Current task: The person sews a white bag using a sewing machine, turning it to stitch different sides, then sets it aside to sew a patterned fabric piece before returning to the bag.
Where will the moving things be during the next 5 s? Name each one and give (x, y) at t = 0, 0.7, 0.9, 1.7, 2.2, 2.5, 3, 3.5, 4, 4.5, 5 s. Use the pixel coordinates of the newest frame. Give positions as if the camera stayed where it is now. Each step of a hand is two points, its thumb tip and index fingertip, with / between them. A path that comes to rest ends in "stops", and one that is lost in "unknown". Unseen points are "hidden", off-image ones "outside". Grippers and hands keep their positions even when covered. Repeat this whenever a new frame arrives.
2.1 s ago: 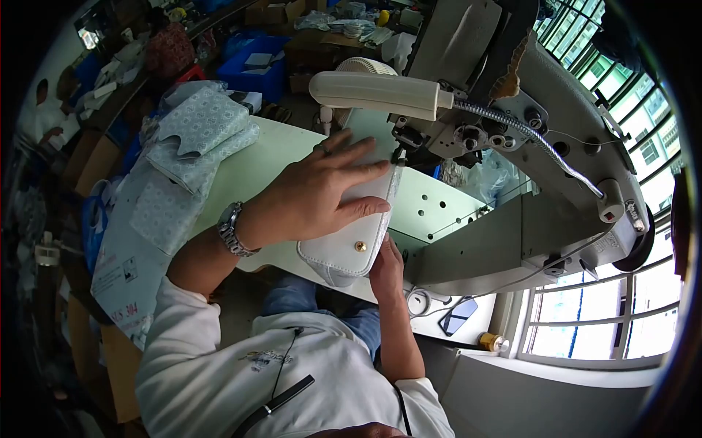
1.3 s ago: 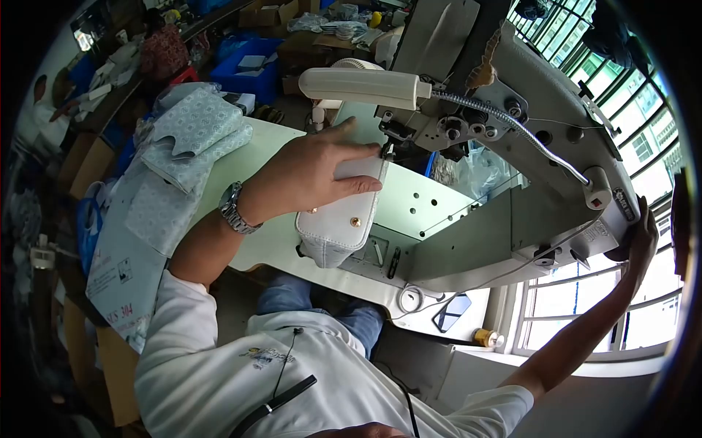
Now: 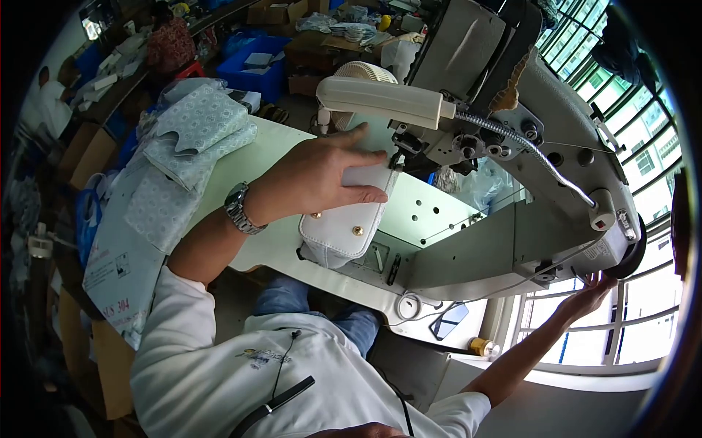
white patterned bag with gold studs: (349, 197) (354, 195) (365, 189) (276, 243) (249, 248) (248, 247) (245, 248) (190, 260) (95, 266) hidden hidden
black thread snips: (394, 269) (394, 269) (394, 269) (394, 269) (394, 269) (399, 248) (261, 243) (313, 225) (323, 245) (377, 271) (380, 275)
left hand: (377, 205)/(379, 160) (388, 113)/(392, 97) (395, 114)/(391, 95) (227, 251)/(231, 198) (170, 217)/(180, 186) (174, 212)/(187, 187) (177, 212)/(188, 188) (135, 237)/(144, 213) (78, 331)/(81, 320) (157, 190)/(160, 191) (186, 107)/(179, 113)
right hand: (614, 284)/(612, 271) (643, 248)/(641, 247) (596, 276)/(590, 265) (625, 277)/(629, 273) (390, 269)/(399, 267) (398, 252)/(397, 254) (278, 244)/(262, 227) (313, 224)/(305, 208) (319, 243)/(319, 230) (369, 270)/(379, 257) (387, 275)/(396, 264)

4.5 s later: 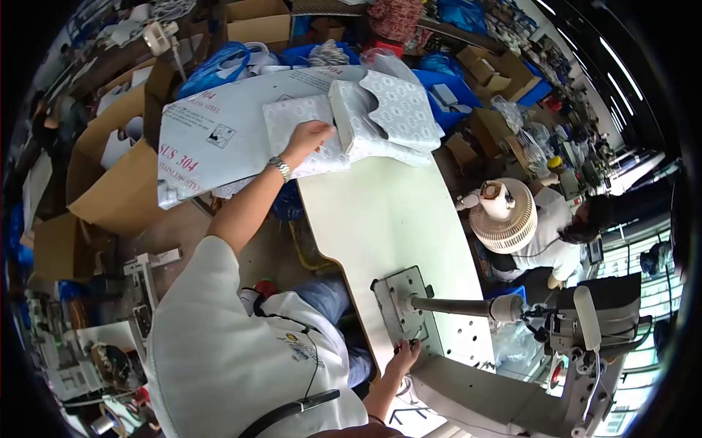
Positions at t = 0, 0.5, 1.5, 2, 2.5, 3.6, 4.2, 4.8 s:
white patterned bag with gold studs: (399, 109) (417, 126) (381, 214) (391, 239) (449, 267) (483, 299) (481, 297) (473, 292)
black thread snips: (407, 345) (410, 351) (417, 365) stops
left hand: (334, 130)/(331, 132) (432, 110)/(421, 107) (332, 168)/(353, 168) (398, 202)/(405, 162) (522, 217)/(530, 196) (453, 377)/(496, 355) (460, 366)/(492, 349) (464, 352)/(486, 357)
right hand: (406, 341)/(418, 337) (417, 357)/(428, 354) (385, 296)/(400, 280) (413, 298)/(409, 305) (511, 330)/(494, 331) (514, 343)/(523, 328) (514, 337)/(517, 308) (442, 330)/(435, 312)

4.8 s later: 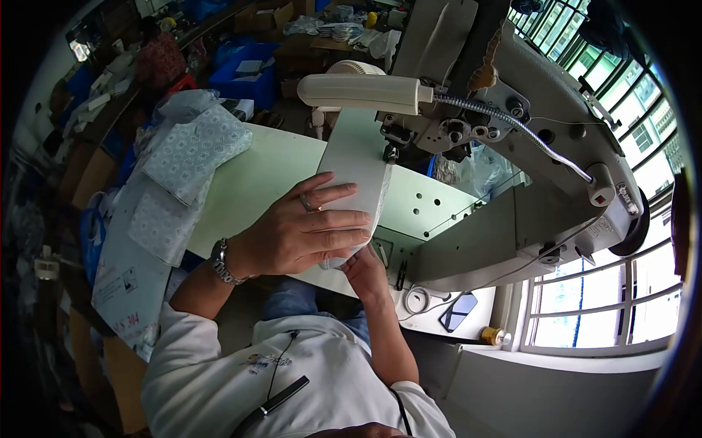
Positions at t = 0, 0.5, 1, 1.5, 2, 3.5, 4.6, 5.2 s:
white patterned bag with gold studs: (355, 184) (354, 179) (357, 175) (358, 174) (323, 154) (319, 181) (339, 227) (349, 202)
left hand: (344, 255)/(364, 240) (349, 221)/(365, 211) (360, 189)/(374, 179) (368, 179)/(372, 167) (372, 191)/(380, 165) (362, 158)/(372, 128) (335, 351)/(361, 276) (346, 310)/(371, 243)
right hand: (364, 239)/(346, 231) (372, 225)/(366, 214) (375, 210)/(367, 204) (379, 209)/(372, 204) (386, 216)/(375, 202) (386, 213)/(367, 209) (363, 272)/(348, 267) (370, 253)/(356, 246)

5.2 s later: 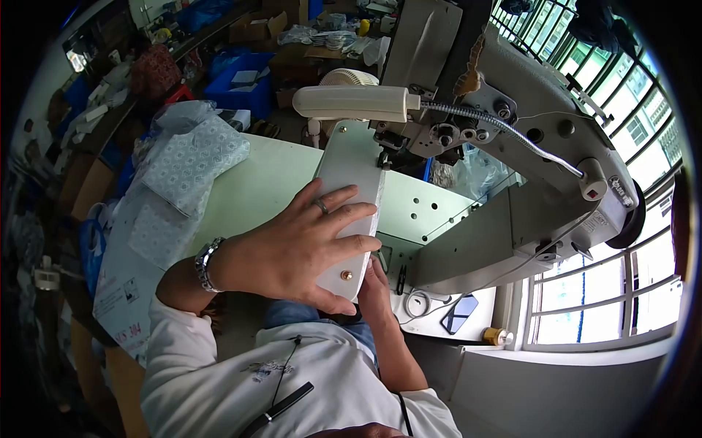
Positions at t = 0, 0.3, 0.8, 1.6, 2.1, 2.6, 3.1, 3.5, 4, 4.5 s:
white patterned bag with gold studs: (347, 208) (350, 196) (347, 187) (349, 186) (352, 184) (314, 163) (305, 178) (307, 176) (319, 190) (309, 229)
left hand: (346, 313)/(369, 247) (348, 291)/(375, 221) (347, 254)/(359, 238) (356, 196)/(366, 185) (364, 185)/(365, 174) (370, 198)/(375, 176) (352, 210)/(364, 199) (358, 189)/(371, 182) (368, 170)/(368, 141) (375, 193)/(356, 150)
right hand: (369, 258)/(355, 251) (370, 247)/(356, 242) (371, 227)/(361, 224) (373, 201)/(362, 198) (375, 195)/(363, 194) (391, 212)/(377, 204) (388, 215)/(372, 210) (382, 216)/(364, 213) (382, 220)/(365, 219) (376, 236)/(362, 232)

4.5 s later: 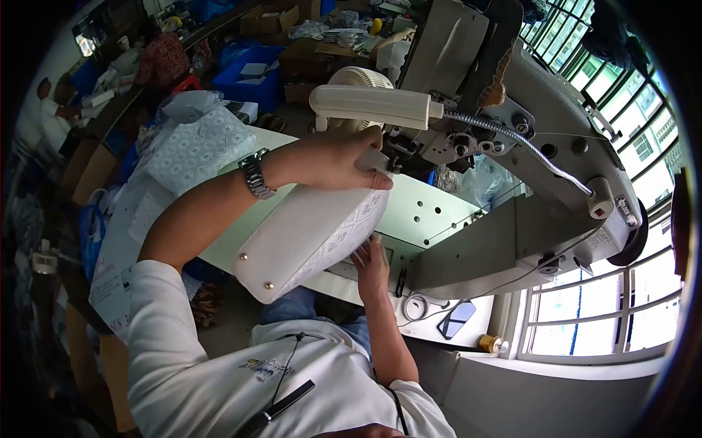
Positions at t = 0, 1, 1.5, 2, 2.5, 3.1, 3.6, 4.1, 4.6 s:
white patterned bag with gold studs: (313, 228) (338, 236) (337, 227) (344, 231) (350, 209) stops
left hand: (383, 196)/(365, 151) (380, 243)/(380, 234) (320, 203)/(329, 171) (364, 273)/(369, 215) (371, 236)/(374, 185) (383, 206)/(378, 164) stops
right hand: (380, 238)/(365, 233) (381, 261)/(360, 254) (380, 261)/(361, 255) (383, 263)/(364, 255) (388, 247)/(368, 241) (591, 294)/(592, 272) (636, 258)/(633, 243) (646, 232)/(641, 220) (631, 263)/(630, 254)

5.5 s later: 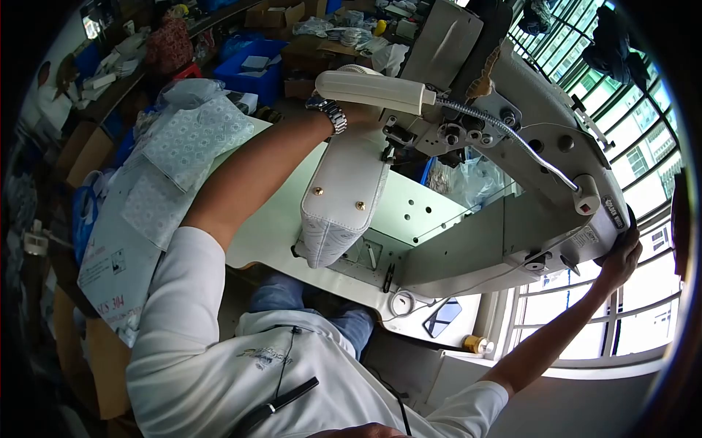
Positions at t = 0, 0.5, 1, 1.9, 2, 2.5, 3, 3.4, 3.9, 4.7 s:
white patterned bag with gold studs: (342, 192) (341, 197) (236, 244) (239, 256) (237, 254) (214, 252) (204, 253) (211, 257) (143, 264) hidden
black thread snips: (388, 277) (388, 277) (388, 277) (260, 244) (258, 241) (313, 215) (334, 259) (374, 271) (379, 270) (386, 267)
left hand: (382, 107)/(383, 94) (365, 140)/(350, 98) (165, 230)/(171, 197) (171, 209)/(189, 197) (167, 212)/(185, 197) (158, 219)/(165, 206) (207, 213)/(183, 195) (225, 218)/(188, 192) (88, 268)/(89, 264) (198, 183)/(184, 157)
right hand: (636, 231)/(632, 231) (597, 264)/(599, 253) (404, 260)/(408, 259) (272, 253)/(260, 233) (267, 248)/(257, 230) (319, 221)/(318, 210) (327, 258)/(331, 250) (366, 268)/(370, 264) (390, 274)/(394, 259) (389, 274)/(400, 265)

